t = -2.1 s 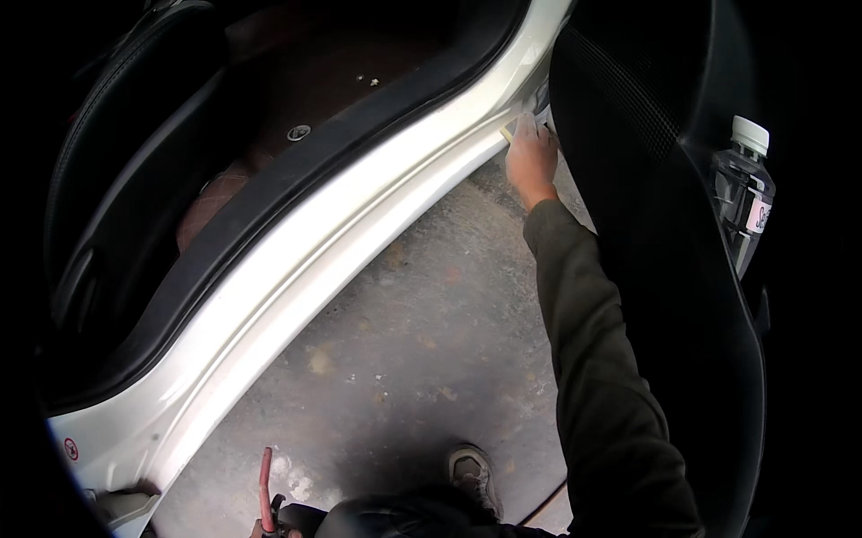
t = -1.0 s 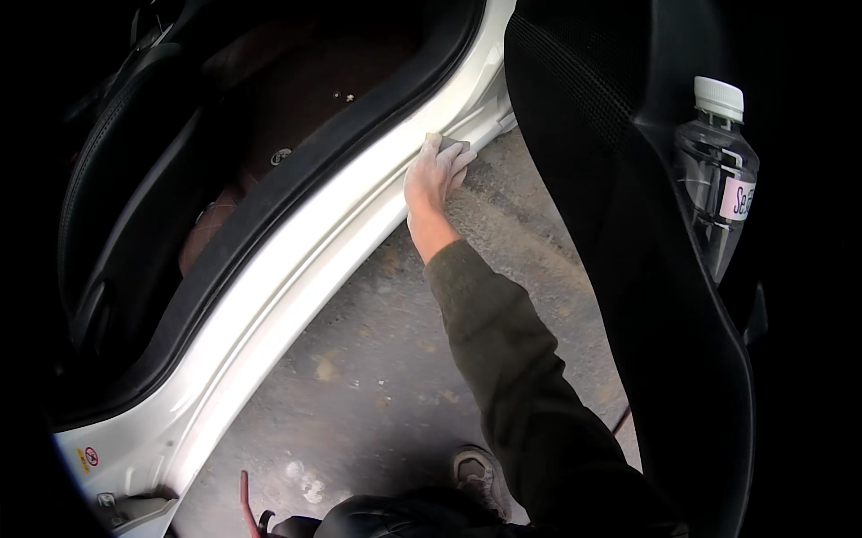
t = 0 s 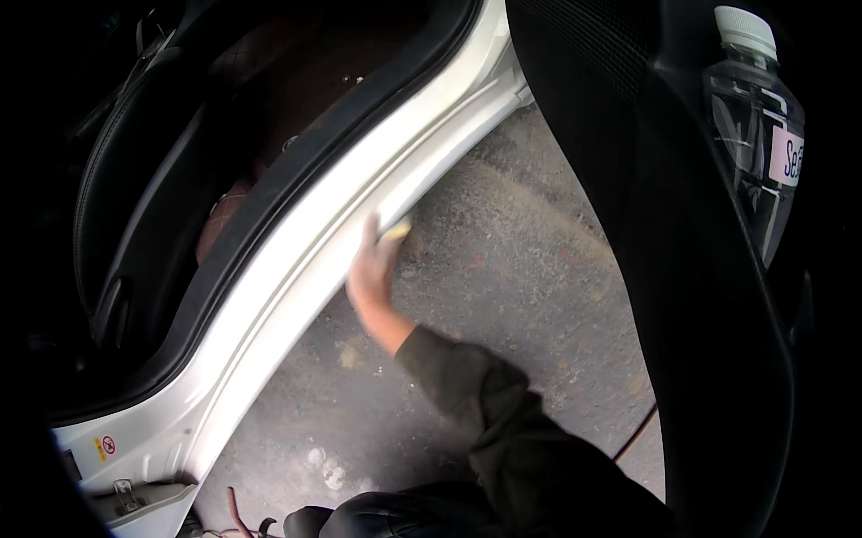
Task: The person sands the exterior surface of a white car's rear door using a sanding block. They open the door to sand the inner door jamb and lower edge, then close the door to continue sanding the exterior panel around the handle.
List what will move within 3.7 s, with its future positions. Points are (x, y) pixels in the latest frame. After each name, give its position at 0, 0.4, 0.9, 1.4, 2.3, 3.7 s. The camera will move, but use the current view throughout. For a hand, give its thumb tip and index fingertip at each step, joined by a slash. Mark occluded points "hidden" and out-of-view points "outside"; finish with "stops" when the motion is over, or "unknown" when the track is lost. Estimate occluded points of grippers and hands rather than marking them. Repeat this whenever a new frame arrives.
yellow and grey sanding sponge: (393, 234) (385, 230) (515, 94) (492, 139) (328, 294) (446, 260)
air blow gun with red nozzle and hose: (252, 529) (250, 537) (253, 521) (256, 528) outside outside
right hand: (374, 213)/(414, 208) (356, 223)/(418, 214) (495, 93)/(533, 90) (476, 129)/(505, 135) (300, 280)/(366, 275) (450, 244)/(455, 237)

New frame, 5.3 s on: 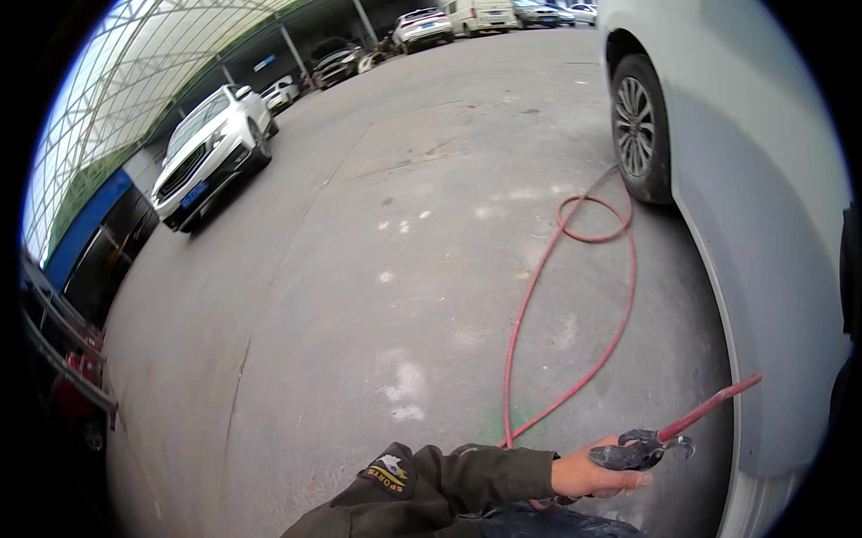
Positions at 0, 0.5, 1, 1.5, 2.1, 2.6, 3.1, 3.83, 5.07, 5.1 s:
yellow and grey sanding sponge: hidden hidden (736, 454) outside (702, 537) (707, 530) (713, 482) (716, 467) outside outside
air blow gun with red nozzle and hose: (636, 451) (645, 437) (553, 400) (584, 441) (595, 420) (610, 402) (621, 401) (622, 397) (621, 401) (622, 405)
left hand: (659, 471)/(651, 469) (655, 463)/(642, 461) (560, 441)/(549, 444) (593, 474)/(573, 463) (603, 456)/(584, 448) (619, 437)/(596, 433) (631, 433)/(610, 434) (631, 429)/(610, 429) (626, 433)/(608, 430) (628, 436)/(609, 432)
right hand: (739, 503)/(752, 498) (732, 492)/(737, 485) (746, 469)/(741, 460) unknown

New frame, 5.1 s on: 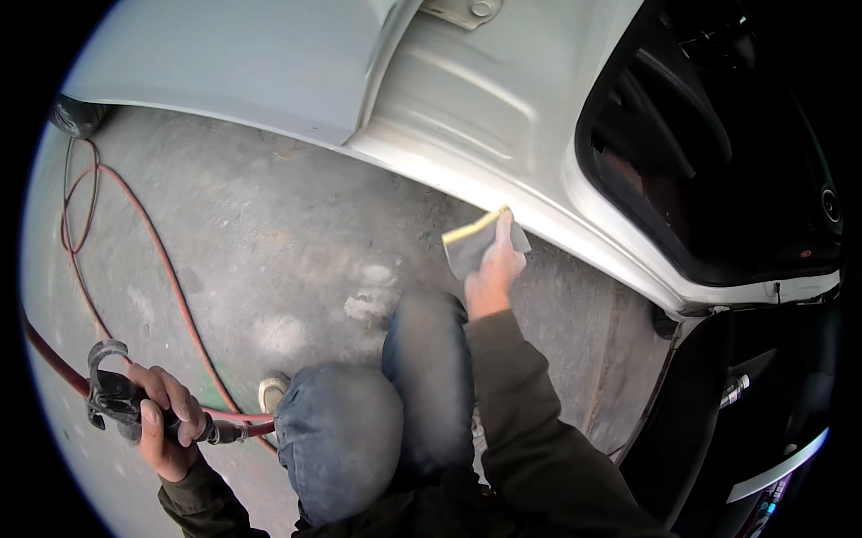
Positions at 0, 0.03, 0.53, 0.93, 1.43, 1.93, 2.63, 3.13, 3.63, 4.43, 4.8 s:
yellow and grey sanding sponge: (482, 243) (457, 232) (406, 208) (444, 224) (396, 202) (370, 186) (459, 243) (438, 191) (368, 177) (356, 146) (352, 105)
air blow gun with red nozzle and hose: (116, 395) (119, 396) (115, 406) (136, 402) (118, 408) (112, 408) (111, 416) (106, 420) (112, 426) (116, 385) (138, 373)
left hand: (148, 402)/(159, 397) (151, 403)/(162, 396) (144, 415)/(159, 406) (163, 415)/(179, 402) (142, 414)/(160, 408) (137, 417)/(154, 410) (132, 424)/(152, 417) (119, 430)/(140, 422) (124, 437)/(144, 433) (127, 381)/(140, 382) (158, 374)/(174, 383)
right hand: (497, 204)/(486, 209) (481, 196)/(472, 202) (424, 171)/(424, 182) (437, 184)/(455, 185) (401, 157)/(410, 171) (385, 151)/(398, 172) (466, 207)/(468, 210) (451, 209)/(418, 189) (384, 191)/(358, 165) (373, 161)/(357, 128) (371, 147)/(354, 119)

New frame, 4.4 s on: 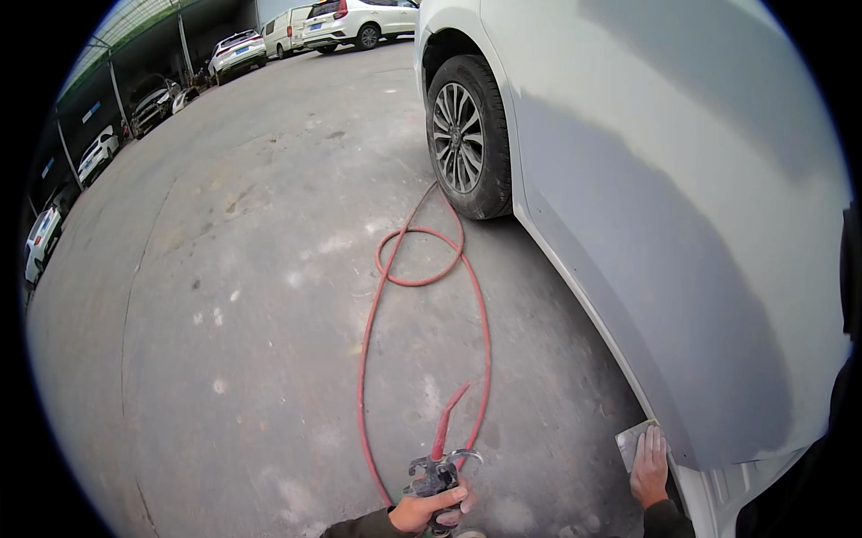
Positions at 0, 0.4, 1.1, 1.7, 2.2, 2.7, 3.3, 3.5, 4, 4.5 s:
yellow and grey sanding sponge: (638, 445) (650, 415) outside outside outside outside hidden hidden hidden hidden
air blow gun with red nozzle and hose: (435, 477) (491, 502) outside outside outside outside (653, 536) (646, 533) (721, 449) hidden
left hand: (465, 493)/(466, 497) (522, 518)/(515, 525) outside outside outside outside outside/(643, 534) outside (643, 521)/(625, 528) (635, 524)/(621, 527)
right hand: (640, 460)/(646, 436) (641, 448)/(645, 425) outside outside outside outside unknown

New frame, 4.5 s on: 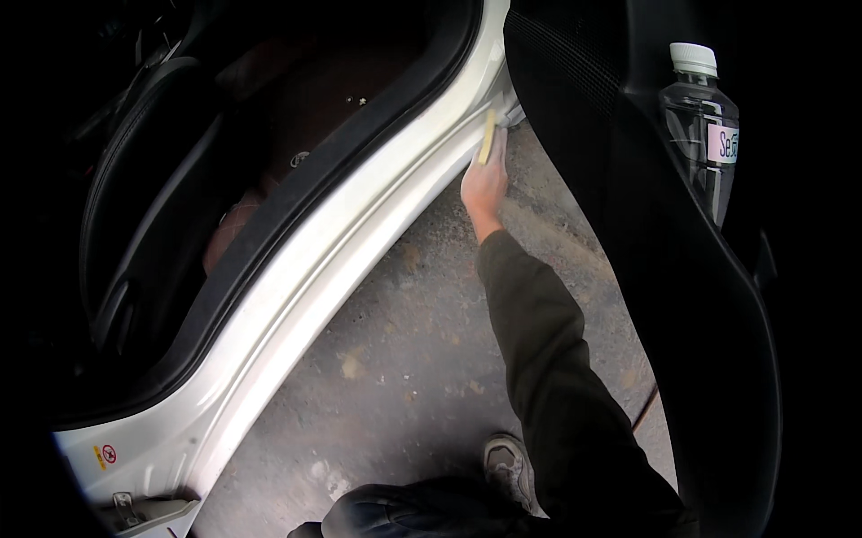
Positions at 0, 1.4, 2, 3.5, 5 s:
yellow and grey sanding sponge: (492, 137) (388, 270) (222, 468) outside hidden
air blow gun with red nozzle and hose: hidden outside hidden (322, 488) hidden
left hand: outside outside outside (336, 513)/(319, 515) unknown
right hand: (478, 153)/(498, 127) (374, 240)/(371, 239) (212, 464)/(220, 457) outside unknown

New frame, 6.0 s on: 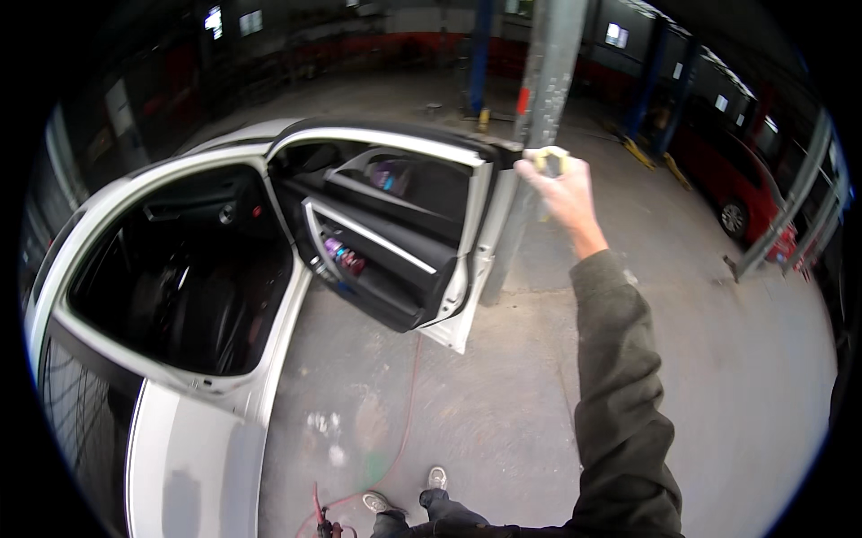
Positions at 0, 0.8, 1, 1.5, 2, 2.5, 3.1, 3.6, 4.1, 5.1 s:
yellow and grey sanding sponge: (550, 165) (368, 235) (238, 280) (106, 332) (88, 322) (102, 307) (370, 399) (302, 403) (224, 395) (271, 404)
air blow gun with red nozzle and hose: (326, 526) outside outside outside outside outside (339, 527) (329, 530) (330, 526) (332, 520)
white car front door with black inner panel: (391, 229) (239, 335) (197, 375) (180, 407) (179, 403) (174, 390) (265, 389) (265, 389) (268, 398) (272, 423)
left hand: (332, 523)/(328, 523) outside outside outside outside outside (341, 526)/(341, 529) (332, 526)/(335, 531) (332, 523)/(332, 526) (334, 515)/(337, 521)
right hand: (524, 164)/(527, 157) (332, 242)/(337, 230) (222, 286)/(220, 274) (106, 333)/(105, 326) (91, 329)/(89, 315) (103, 329)/(104, 308) (358, 404)/(360, 398) (296, 407)/(293, 397) (233, 409)/(229, 396) (266, 414)/(269, 401)

